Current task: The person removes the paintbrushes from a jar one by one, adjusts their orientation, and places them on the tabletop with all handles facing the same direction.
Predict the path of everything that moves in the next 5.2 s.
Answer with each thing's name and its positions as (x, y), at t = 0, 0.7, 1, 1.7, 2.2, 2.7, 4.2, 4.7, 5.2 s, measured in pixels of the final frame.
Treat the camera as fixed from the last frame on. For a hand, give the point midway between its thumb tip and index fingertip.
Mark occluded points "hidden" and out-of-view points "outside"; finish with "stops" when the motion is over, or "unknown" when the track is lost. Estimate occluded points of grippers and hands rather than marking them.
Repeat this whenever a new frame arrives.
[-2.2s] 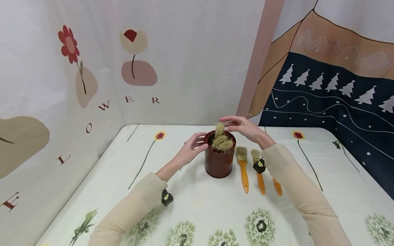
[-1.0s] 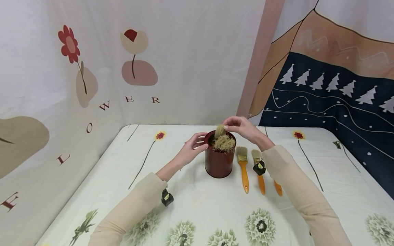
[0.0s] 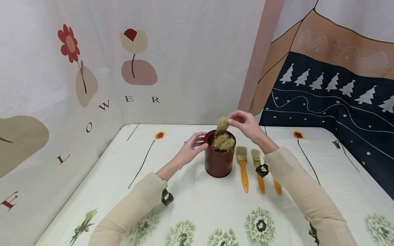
orange-handled paintbrush: (222, 126) (224, 123) (226, 122) (239, 115) (258, 111) (271, 125) (292, 159) (291, 166) (290, 169)
right hand: (223, 120) (228, 115) (231, 111) (252, 98) (273, 96) (279, 106) (284, 134) (281, 142) (280, 146)

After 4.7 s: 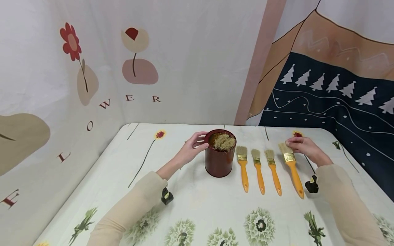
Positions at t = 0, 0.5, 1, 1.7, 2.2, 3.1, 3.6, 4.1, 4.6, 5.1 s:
right hand: (281, 142) (280, 146) (281, 148) (272, 140) (254, 141) (233, 143) (229, 142) (225, 144) (227, 144) (230, 139)

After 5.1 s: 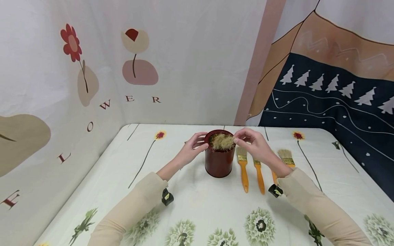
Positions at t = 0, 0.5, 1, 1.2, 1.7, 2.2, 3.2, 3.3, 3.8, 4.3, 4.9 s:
wide orange-handled paintbrush: (224, 141) (230, 138) (235, 134) (237, 133) (241, 128) (251, 120) (267, 122) (267, 122) (271, 130) (282, 139) (296, 153)
right hand: (230, 140) (236, 131) (241, 125) (243, 123) (251, 116) (266, 109) (277, 108) (277, 109) (278, 111) (282, 116) (291, 130)

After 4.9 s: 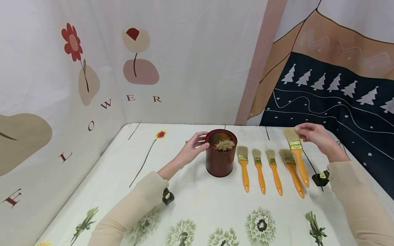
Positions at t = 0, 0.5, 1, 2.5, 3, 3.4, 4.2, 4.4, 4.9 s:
wide orange-handled paintbrush: (297, 153) (308, 160) (311, 167) stops
right hand: (292, 129) (302, 137) (302, 145) (305, 142) (287, 135) (271, 139) (245, 145) (240, 146) (227, 144)

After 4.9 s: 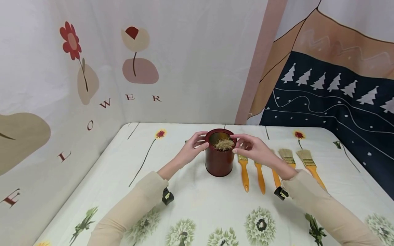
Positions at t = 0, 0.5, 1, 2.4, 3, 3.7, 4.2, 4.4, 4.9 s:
wide orange-handled paintbrush: (225, 144) (224, 144) (221, 145) (233, 127) (251, 116) (276, 120) (291, 125) (297, 129) (312, 138)
right hand: (227, 144) (223, 145) (223, 145) (244, 117) (268, 104) (286, 107) (300, 109) (304, 111) (315, 116)

